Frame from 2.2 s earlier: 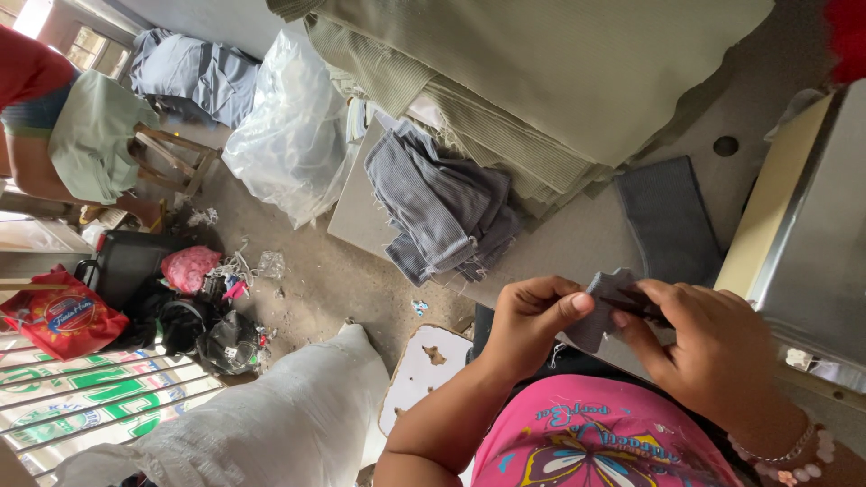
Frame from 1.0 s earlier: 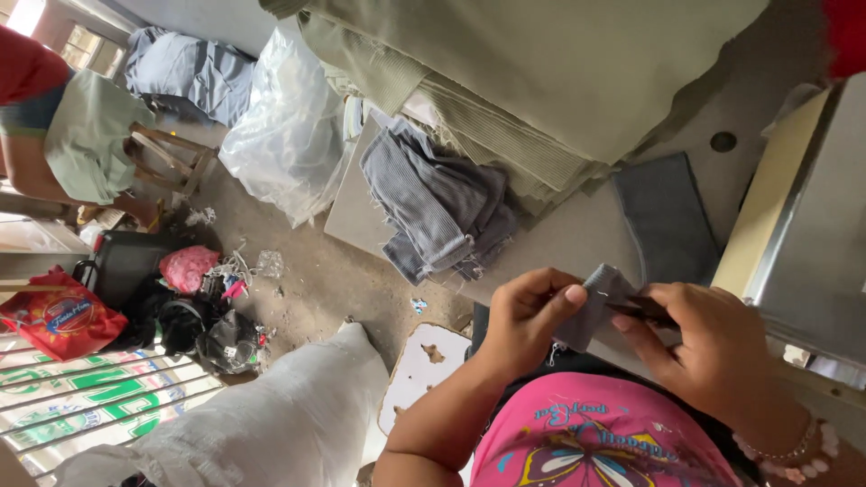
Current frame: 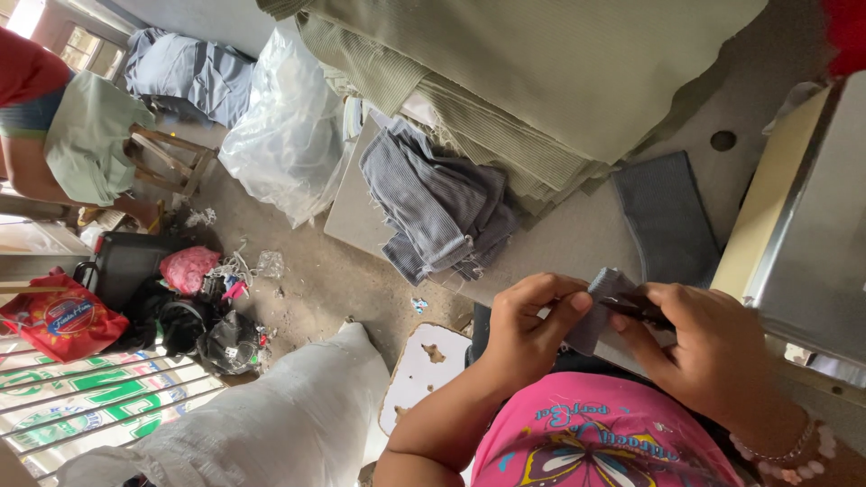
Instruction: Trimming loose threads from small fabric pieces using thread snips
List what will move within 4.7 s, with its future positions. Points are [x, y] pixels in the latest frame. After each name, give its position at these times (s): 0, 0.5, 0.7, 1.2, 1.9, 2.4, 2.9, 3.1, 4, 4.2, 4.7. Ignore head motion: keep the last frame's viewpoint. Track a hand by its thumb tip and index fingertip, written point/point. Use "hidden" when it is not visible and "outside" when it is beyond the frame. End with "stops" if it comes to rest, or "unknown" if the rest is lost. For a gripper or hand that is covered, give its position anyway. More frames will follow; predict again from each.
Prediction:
small gray ribbed fabric piece: [597, 308] [599, 325] [620, 328] [632, 309] [610, 309] [608, 305] [613, 321] [609, 299] [601, 303] stops
dark thread snips: [639, 308] [637, 315] [648, 328] [710, 407] [654, 312] [643, 314] [644, 322] [642, 320] [634, 312] stops
left hand: [584, 297]/[588, 297] [594, 304]/[601, 311] [609, 313]/[615, 319] [606, 285]/[607, 294] [595, 296]/[593, 307] [592, 297]/[590, 307] [601, 300]/[600, 314] [573, 265]/[570, 282] [585, 289]/[573, 310] stops
right hand: [619, 327]/[637, 295] [617, 332]/[631, 312] [629, 341]/[652, 326] [674, 390]/[710, 386] [633, 325]/[650, 303] [627, 326]/[644, 305] [626, 333]/[636, 323] [621, 374]/[675, 397] [618, 323]/[631, 302] stops

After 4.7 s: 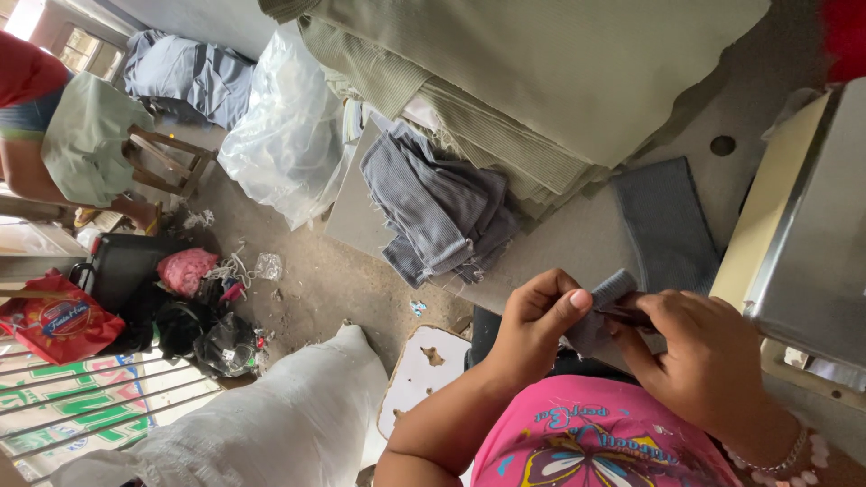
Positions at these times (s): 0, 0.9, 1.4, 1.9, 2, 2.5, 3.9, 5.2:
dark thread snips: [629, 315] [658, 333] [635, 320] [633, 319] [633, 319] [643, 333] [637, 328] [630, 323]
right hand: [616, 326]/[627, 306] [621, 328]/[616, 310] [612, 331]/[628, 310] [613, 329]/[627, 313] [613, 328]/[629, 314] [608, 338]/[629, 326] [610, 342]/[617, 327] [606, 336]/[622, 328]

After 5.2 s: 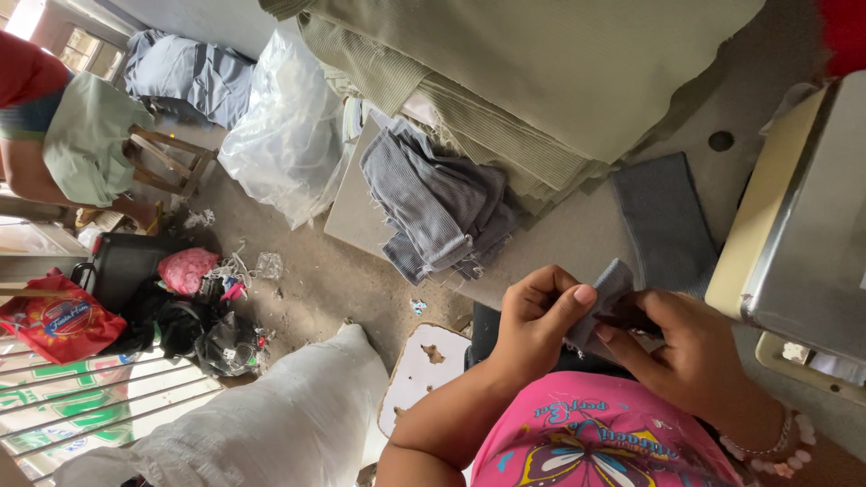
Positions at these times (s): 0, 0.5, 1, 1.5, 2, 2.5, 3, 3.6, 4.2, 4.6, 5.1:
small gray ribbed fabric piece: [602, 303] [604, 303] [615, 312] [657, 340] [670, 334] [599, 300] [601, 300] [603, 295] [602, 297] [604, 299] [612, 293]
dark thread snips: [629, 319] [629, 319] [640, 327] [649, 328] [659, 329] [670, 330] [671, 326] [627, 318] [625, 321] [646, 327] [662, 317]
left hand: [589, 289]/[575, 310] [591, 290]/[576, 311] [605, 298]/[594, 317] [652, 331]/[637, 339] [664, 333]/[646, 338] [595, 281]/[583, 296] [598, 281]/[584, 299] [590, 283]/[579, 302] [595, 284]/[582, 302] [589, 280]/[583, 294] [602, 302]/[589, 260]
right hand: [605, 332]/[621, 324] [607, 332]/[619, 321] [614, 339]/[631, 328] [644, 366]/[663, 366] [658, 371]/[672, 364] [625, 327]/[624, 307] [636, 327]/[629, 335] [604, 332]/[621, 316] [602, 332]/[614, 310] [605, 341]/[618, 302] [622, 331]/[638, 289]

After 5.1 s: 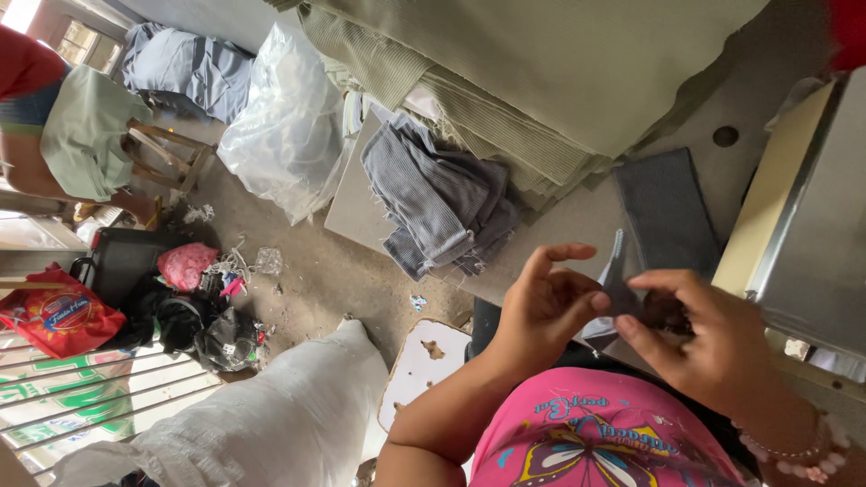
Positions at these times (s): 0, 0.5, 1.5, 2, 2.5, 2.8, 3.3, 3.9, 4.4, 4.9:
dark thread snips: [664, 314] [644, 312] [646, 313] [645, 313] [642, 313] [645, 314] [651, 315] [647, 313] [678, 318] [665, 302]
left hand: [604, 299]/[591, 257] [596, 294]/[570, 259] [595, 295]/[567, 262] [595, 292]/[565, 261] [597, 294]/[570, 263] [599, 289]/[569, 258] [597, 298]/[567, 265] [600, 299]/[570, 267] [599, 300]/[576, 262] [603, 308]/[584, 267]
right hand: [624, 328]/[641, 286] [625, 327]/[648, 306] [626, 327]/[649, 305] [626, 327]/[647, 304] [622, 326]/[639, 305] [652, 358]/[675, 340] [624, 329]/[646, 309] [622, 328]/[644, 309] [635, 310]/[631, 299] [642, 333]/[638, 338]

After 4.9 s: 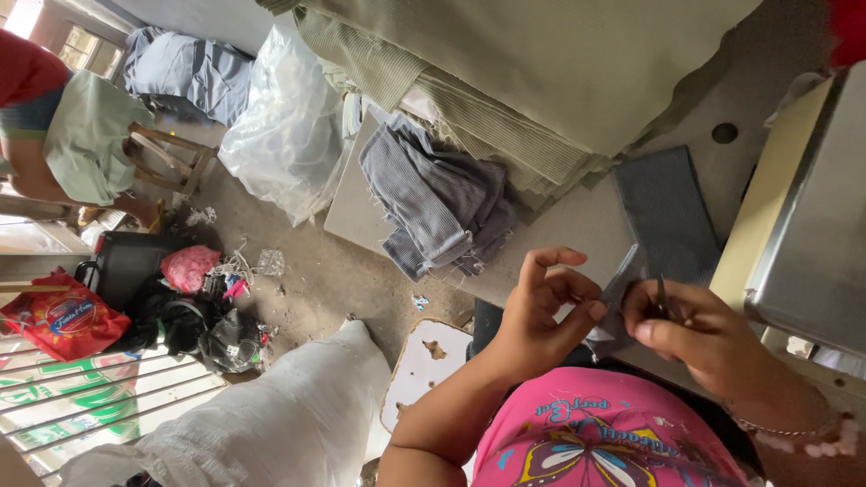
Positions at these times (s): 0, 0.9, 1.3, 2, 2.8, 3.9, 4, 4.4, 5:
small gray ribbed fabric piece: [616, 300] [552, 307] [588, 335] [580, 293] [588, 294] [598, 318] [598, 327] [590, 336] [584, 341]
dark thread snips: [663, 300] [637, 314] [632, 328] [637, 296] [634, 295] [669, 299] [681, 303] [660, 297] [642, 309]
left hand: [600, 307]/[580, 265] [505, 320]/[508, 266] [602, 372]/[605, 274] [586, 294]/[585, 291] [575, 286]/[581, 293] [587, 293]/[584, 309] [595, 301]/[592, 296] [593, 296]/[593, 299] [582, 293]/[586, 298]
right hand: [640, 331]/[636, 336] [597, 334]/[594, 309] [608, 346]/[592, 325] [616, 304]/[628, 281] [617, 305]/[625, 277] [626, 304]/[640, 268] [626, 302]/[625, 276] [622, 302]/[636, 279] [621, 320]/[636, 291]

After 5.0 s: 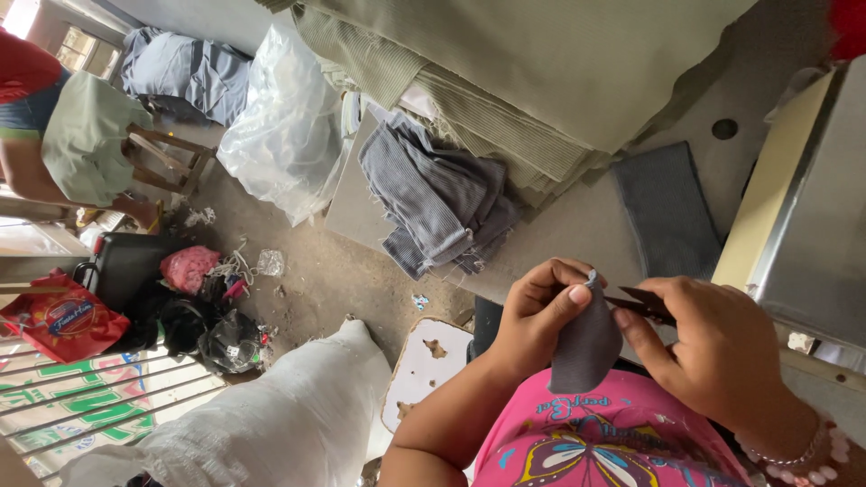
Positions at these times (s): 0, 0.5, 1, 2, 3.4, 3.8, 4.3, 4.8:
small gray ribbed fabric piece: [586, 338] [584, 334] [590, 350] [593, 312] [602, 311] [602, 310] [603, 306] [597, 303]
dark thread snips: [644, 306] [642, 304] [652, 322] [639, 297] [650, 306] [636, 299] [634, 297] [664, 356]
left hand: [584, 290]/[588, 295] [584, 293]/[585, 296] [593, 294]/[592, 300] [588, 285]/[587, 294] [592, 286]/[592, 295] [588, 284]/[586, 299] [588, 286]/[589, 298] [583, 271]/[581, 288]
right hand: [623, 317]/[638, 288] [621, 316]/[636, 289] [628, 341]/[647, 325] [621, 308]/[633, 283] [625, 319]/[644, 286] [623, 312]/[641, 295] [624, 308]/[639, 288] [618, 345]/[647, 324]

